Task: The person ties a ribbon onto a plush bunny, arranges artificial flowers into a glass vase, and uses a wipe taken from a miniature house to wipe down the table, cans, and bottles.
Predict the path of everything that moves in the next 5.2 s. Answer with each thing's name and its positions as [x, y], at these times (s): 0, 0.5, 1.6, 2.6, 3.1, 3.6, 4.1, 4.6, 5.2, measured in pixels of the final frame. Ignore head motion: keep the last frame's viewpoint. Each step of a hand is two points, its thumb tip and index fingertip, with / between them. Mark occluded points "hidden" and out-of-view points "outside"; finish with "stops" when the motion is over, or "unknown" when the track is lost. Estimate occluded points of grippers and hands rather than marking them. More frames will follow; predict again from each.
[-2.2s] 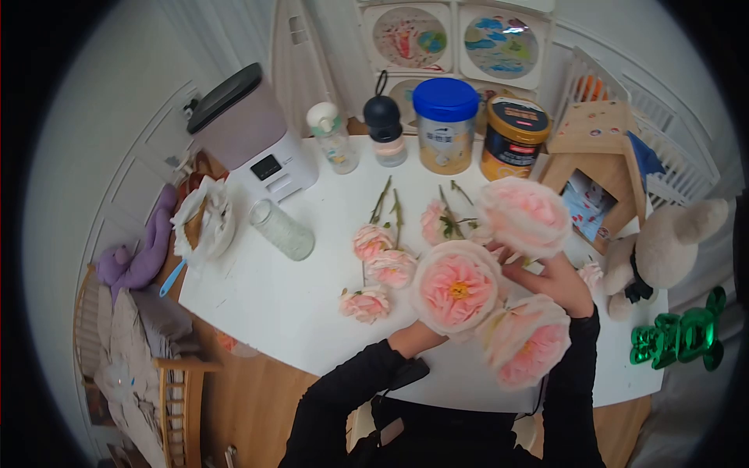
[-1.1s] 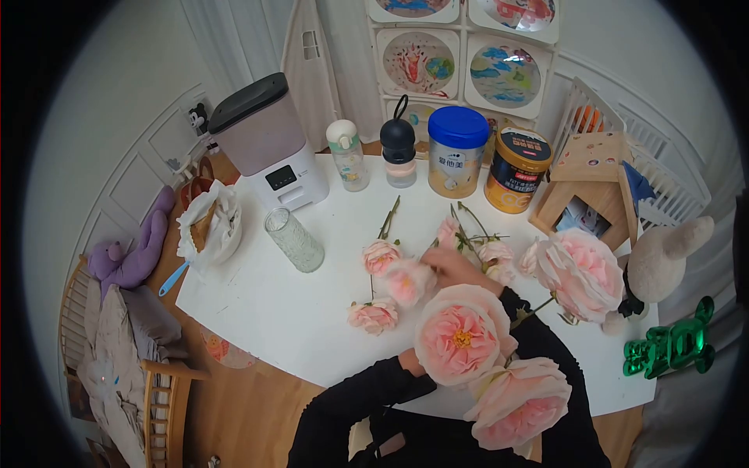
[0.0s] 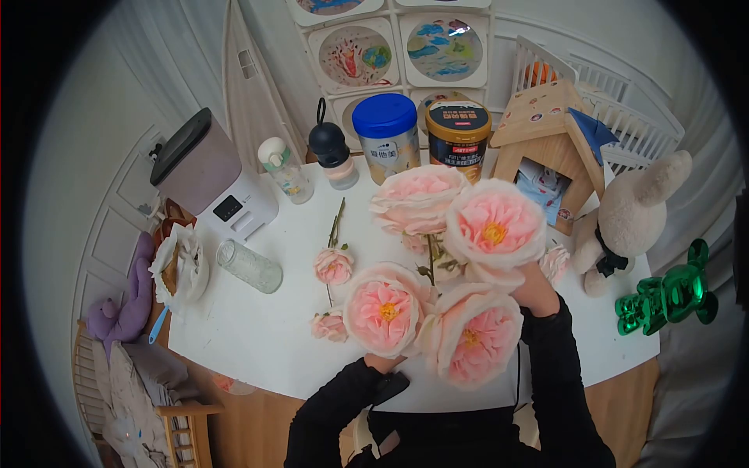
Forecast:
bunch of pink artificial roses: [427, 287] [447, 308] [382, 251] [439, 272] [457, 270] [453, 267] [455, 264] [458, 251] hidden
pink artificial rose: [495, 230] [442, 247] hidden hidden hidden hidden hidden hidden hidden
left hand: [430, 326]/[435, 307] [415, 340]/[420, 314] [424, 317]/[424, 290] [400, 323]/[406, 301] [440, 297]/[443, 271] [437, 309]/[438, 280] [426, 313]/[434, 294] [431, 307]/[440, 295] unknown
right hand: [469, 287]/[457, 255] [472, 267]/[465, 248] [466, 308]/[451, 283] [479, 249]/[466, 228] [472, 286]/[458, 259] unknown

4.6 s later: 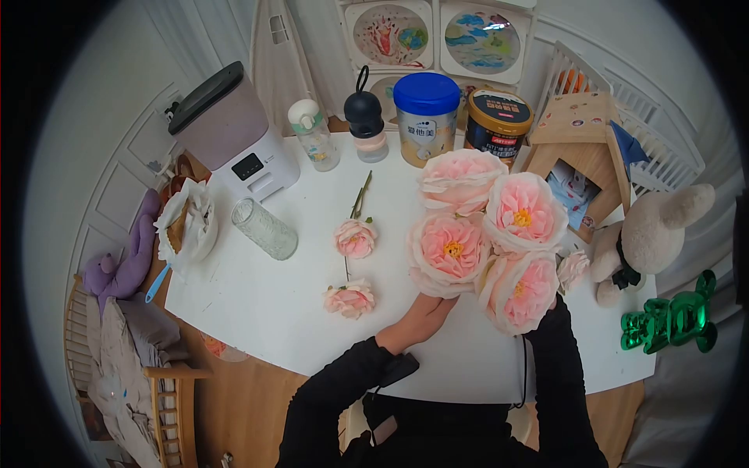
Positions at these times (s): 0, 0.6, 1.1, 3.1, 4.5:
bunch of pink artificial roses: [489, 240] hidden hidden [499, 327] [480, 307]
pink artificial rose sprig with two blooms: [351, 267] [351, 267] [351, 270] [500, 220] [526, 241]

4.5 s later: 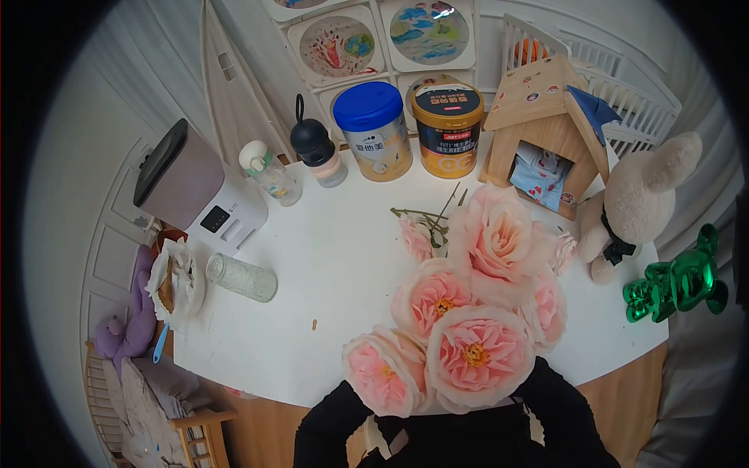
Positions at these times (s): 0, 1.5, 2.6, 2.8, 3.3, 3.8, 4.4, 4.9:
bunch of pink artificial roses: [462, 316] [445, 296] [444, 305] [447, 311] [444, 318] [425, 310] hidden hidden
pink artificial rose sprig with two blooms: [497, 240] [480, 242] [514, 282] [528, 289] [518, 286] [469, 286] hidden hidden
pink artificial rose: hidden hidden hidden hidden hidden hidden [516, 258] [503, 296]
right hand: [478, 315]/[474, 306] [458, 324]/[457, 310] [446, 331]/[448, 322] [435, 327]/[437, 317] [446, 333]/[447, 320] [453, 343]/[455, 323] [482, 294]/[481, 286] [494, 267]/[483, 262]

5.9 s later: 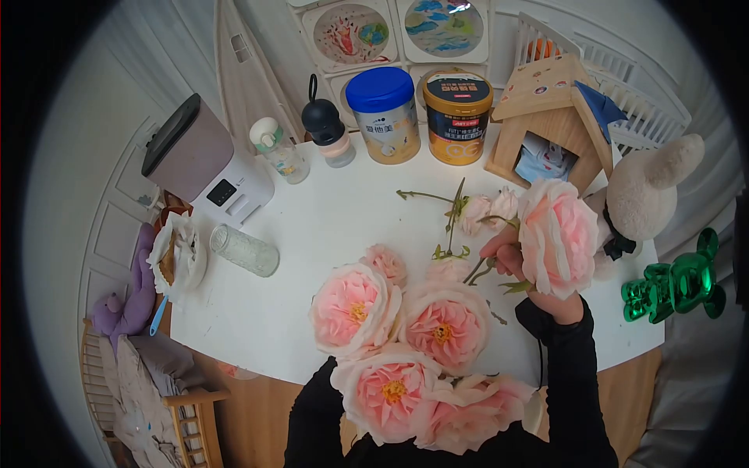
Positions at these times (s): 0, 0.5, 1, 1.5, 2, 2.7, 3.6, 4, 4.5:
bunch of pink artificial roses: hidden [410, 235] [408, 245] [409, 246] [414, 258] [413, 262] [403, 262] [399, 262] [375, 271]
pink artificial rose sprig with two blooms: hidden [456, 190] [440, 192] [435, 196] [435, 191] [439, 204] [479, 215] [472, 219] [420, 218]
pink artificial rose: [556, 238] [627, 314] [475, 343] [478, 342] [421, 314] [409, 321] hidden hidden [433, 322]
right hand: [502, 249]/[492, 252] [565, 274]/[565, 258] [447, 339]/[437, 316] [456, 347]/[445, 316] [447, 333]/[445, 318] [430, 334]/[422, 302] [441, 318]/[430, 307] [422, 334]/[418, 316] [452, 336]/[429, 317]

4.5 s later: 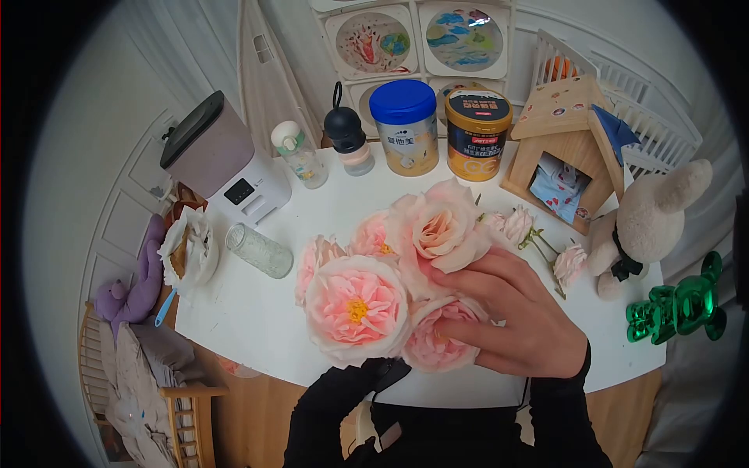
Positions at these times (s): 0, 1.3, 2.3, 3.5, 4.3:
bunch of pink artificial roses: [392, 281] [353, 270] [385, 250] [396, 268] [373, 268]
pink artificial rose sprig with two blooms: [439, 232] [331, 224] [382, 197] [384, 217] [354, 221]
pink artificial rose: [445, 333] [354, 315] [386, 297] [372, 318] [333, 315]
pink artificial rose: [517, 225] [517, 227] [508, 307] [448, 312] [400, 319]
pink artificial rose: [570, 264] [570, 264] [570, 264] [570, 264] [552, 247]
left hand: [392, 290]/[399, 291] [399, 288]/[406, 297] [407, 290]/[410, 279] [438, 306]/[440, 287] [447, 299]/[448, 278]
right hand: [464, 347]/[446, 327] [538, 236]/[540, 225] [476, 342]/[466, 287] [445, 332]/[446, 295] [543, 250]/[543, 248]

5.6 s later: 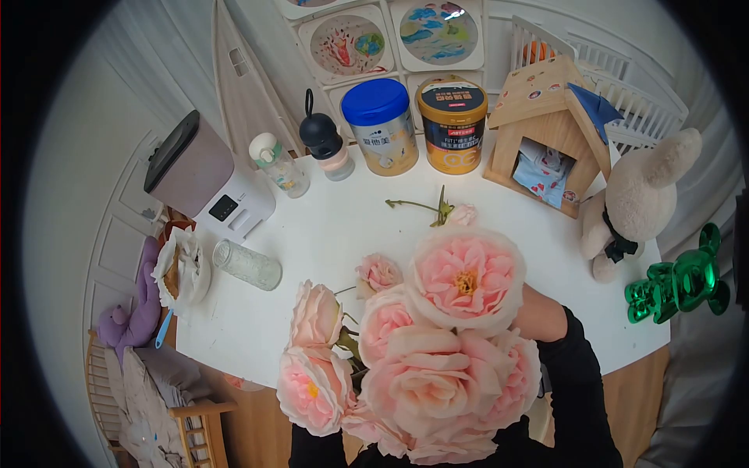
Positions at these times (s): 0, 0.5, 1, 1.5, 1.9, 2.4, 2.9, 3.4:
bunch of pink artificial roses: [410, 369] [416, 345] [412, 339] [418, 326] [422, 321] [427, 302] [440, 270] [432, 264]
pink artificial rose sprig with two blooms: [431, 380] [448, 348] [442, 334] [481, 282] [482, 265] [477, 236] [451, 196] [422, 192]
pink artificial rose: [466, 278] [479, 262] [485, 246] [489, 235] [457, 215] hidden hidden hidden
left hand: [428, 304]/[427, 280] [430, 306]/[427, 281] [427, 306]/[424, 280] [430, 307]/[426, 280] [424, 307]/[420, 280] [415, 301]/[410, 273] [420, 303]/[415, 276] [412, 302]/[404, 276]
right hand: [468, 330]/[445, 299] [477, 336]/[454, 314] unknown

